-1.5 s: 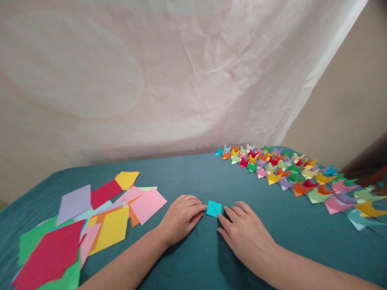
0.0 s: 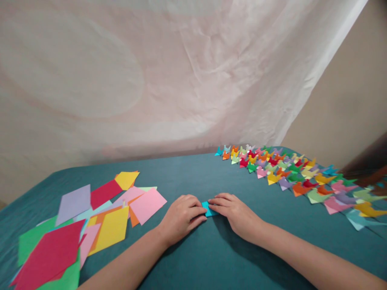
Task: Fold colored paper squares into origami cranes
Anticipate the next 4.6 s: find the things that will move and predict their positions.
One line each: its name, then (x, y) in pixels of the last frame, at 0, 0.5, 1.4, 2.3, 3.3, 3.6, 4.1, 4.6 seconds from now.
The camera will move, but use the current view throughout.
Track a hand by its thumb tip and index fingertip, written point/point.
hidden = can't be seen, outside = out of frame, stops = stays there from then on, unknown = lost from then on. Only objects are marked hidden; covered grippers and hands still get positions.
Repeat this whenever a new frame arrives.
left hand: (207, 219)/(209, 215) (207, 218)/(209, 214) (208, 210)/(208, 214) (208, 206)/(208, 210) (221, 232)/(218, 210) (228, 247)/(215, 212) (225, 250)/(216, 212) (226, 251)/(215, 213)
right hand: (223, 212)/(207, 208) (221, 212)/(207, 210) (222, 212)/(210, 214) (231, 211)/(213, 213) (224, 217)/(212, 217) (227, 218)/(214, 217) stops

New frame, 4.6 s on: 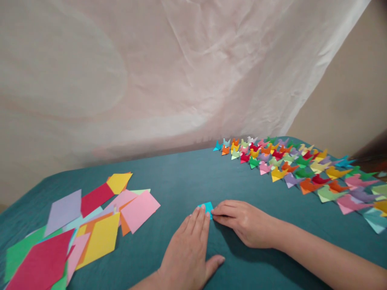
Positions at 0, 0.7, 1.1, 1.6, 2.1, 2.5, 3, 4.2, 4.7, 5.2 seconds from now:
left hand: (224, 262)/(213, 218) (225, 260)/(214, 218) (226, 257)/(212, 216) (216, 251)/(211, 217) (214, 248)/(210, 216) (212, 245)/(207, 215) (209, 240)/(203, 216) (211, 241)/(205, 211) (207, 226)/(204, 210) (205, 220)/(203, 207)
right hand: (226, 226)/(211, 222) (225, 224)/(214, 224) (224, 225)/(211, 221) (222, 224)/(209, 221) stops

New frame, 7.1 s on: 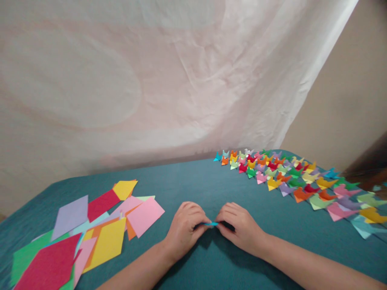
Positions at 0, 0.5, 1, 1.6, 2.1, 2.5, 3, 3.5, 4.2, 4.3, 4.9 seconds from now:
folded turquoise origami paper: (212, 224) (213, 216) (212, 216) (212, 217) (212, 216) stops
left hand: (210, 225)/(213, 225) (212, 227)/(212, 221) (211, 226)/(210, 224) (211, 224)/(211, 226) (211, 222)/(210, 226) (211, 220)/(209, 225) (211, 219)/(209, 224) (211, 218)/(209, 223) (218, 242)/(221, 226) (220, 244)/(220, 226) (224, 251)/(218, 226)
right hand: (219, 223)/(217, 226) (221, 219)/(221, 223) (219, 219)/(220, 225) (219, 218)/(220, 219) stops

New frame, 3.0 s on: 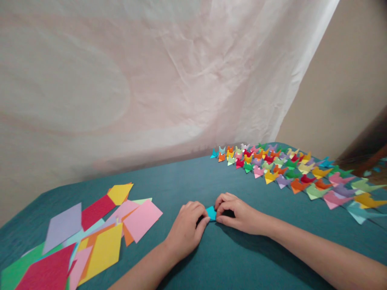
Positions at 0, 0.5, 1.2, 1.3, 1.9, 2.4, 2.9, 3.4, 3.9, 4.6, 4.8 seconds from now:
left hand: (210, 218)/(208, 223) (209, 217)/(208, 222) (218, 241)/(220, 224) (220, 242)/(220, 224) (224, 249)/(217, 224) (225, 252)/(218, 226) (226, 254)/(217, 225) (227, 254)/(217, 225) (227, 255)/(217, 224) stops
right hand: (218, 219)/(219, 221) (217, 218)/(219, 220) (217, 216)/(220, 220) (217, 216)/(219, 220) (217, 216)/(219, 218) (228, 219)/(213, 219) (230, 218)/(215, 220) (228, 225)/(215, 223) (225, 224)/(216, 223) stops

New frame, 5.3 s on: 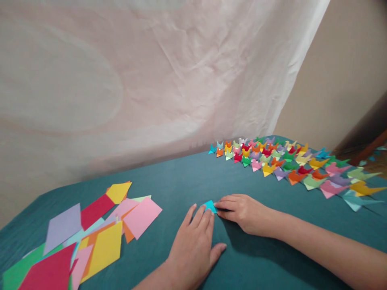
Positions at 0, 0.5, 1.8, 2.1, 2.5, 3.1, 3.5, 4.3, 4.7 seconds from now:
right hand: (225, 218)/(217, 217) (226, 215)/(215, 215) (222, 218)/(215, 215) (222, 218)/(215, 215) (222, 218)/(217, 216) (221, 217)/(218, 217) (220, 216)/(217, 218) (215, 201)/(206, 201) (220, 206)/(212, 206)

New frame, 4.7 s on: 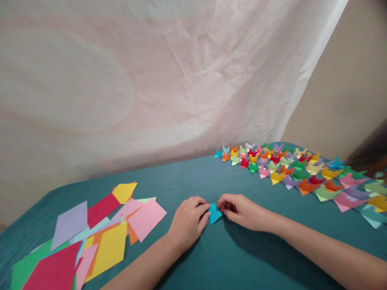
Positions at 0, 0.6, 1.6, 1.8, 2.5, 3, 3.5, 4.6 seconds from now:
left hand: (210, 213)/(214, 209) (209, 215)/(211, 215) (209, 221)/(212, 214) (209, 221)/(213, 215) (209, 236)/(220, 225) stops
right hand: (226, 212)/(218, 212) (222, 215)/(218, 218) (218, 210)/(218, 212) stops

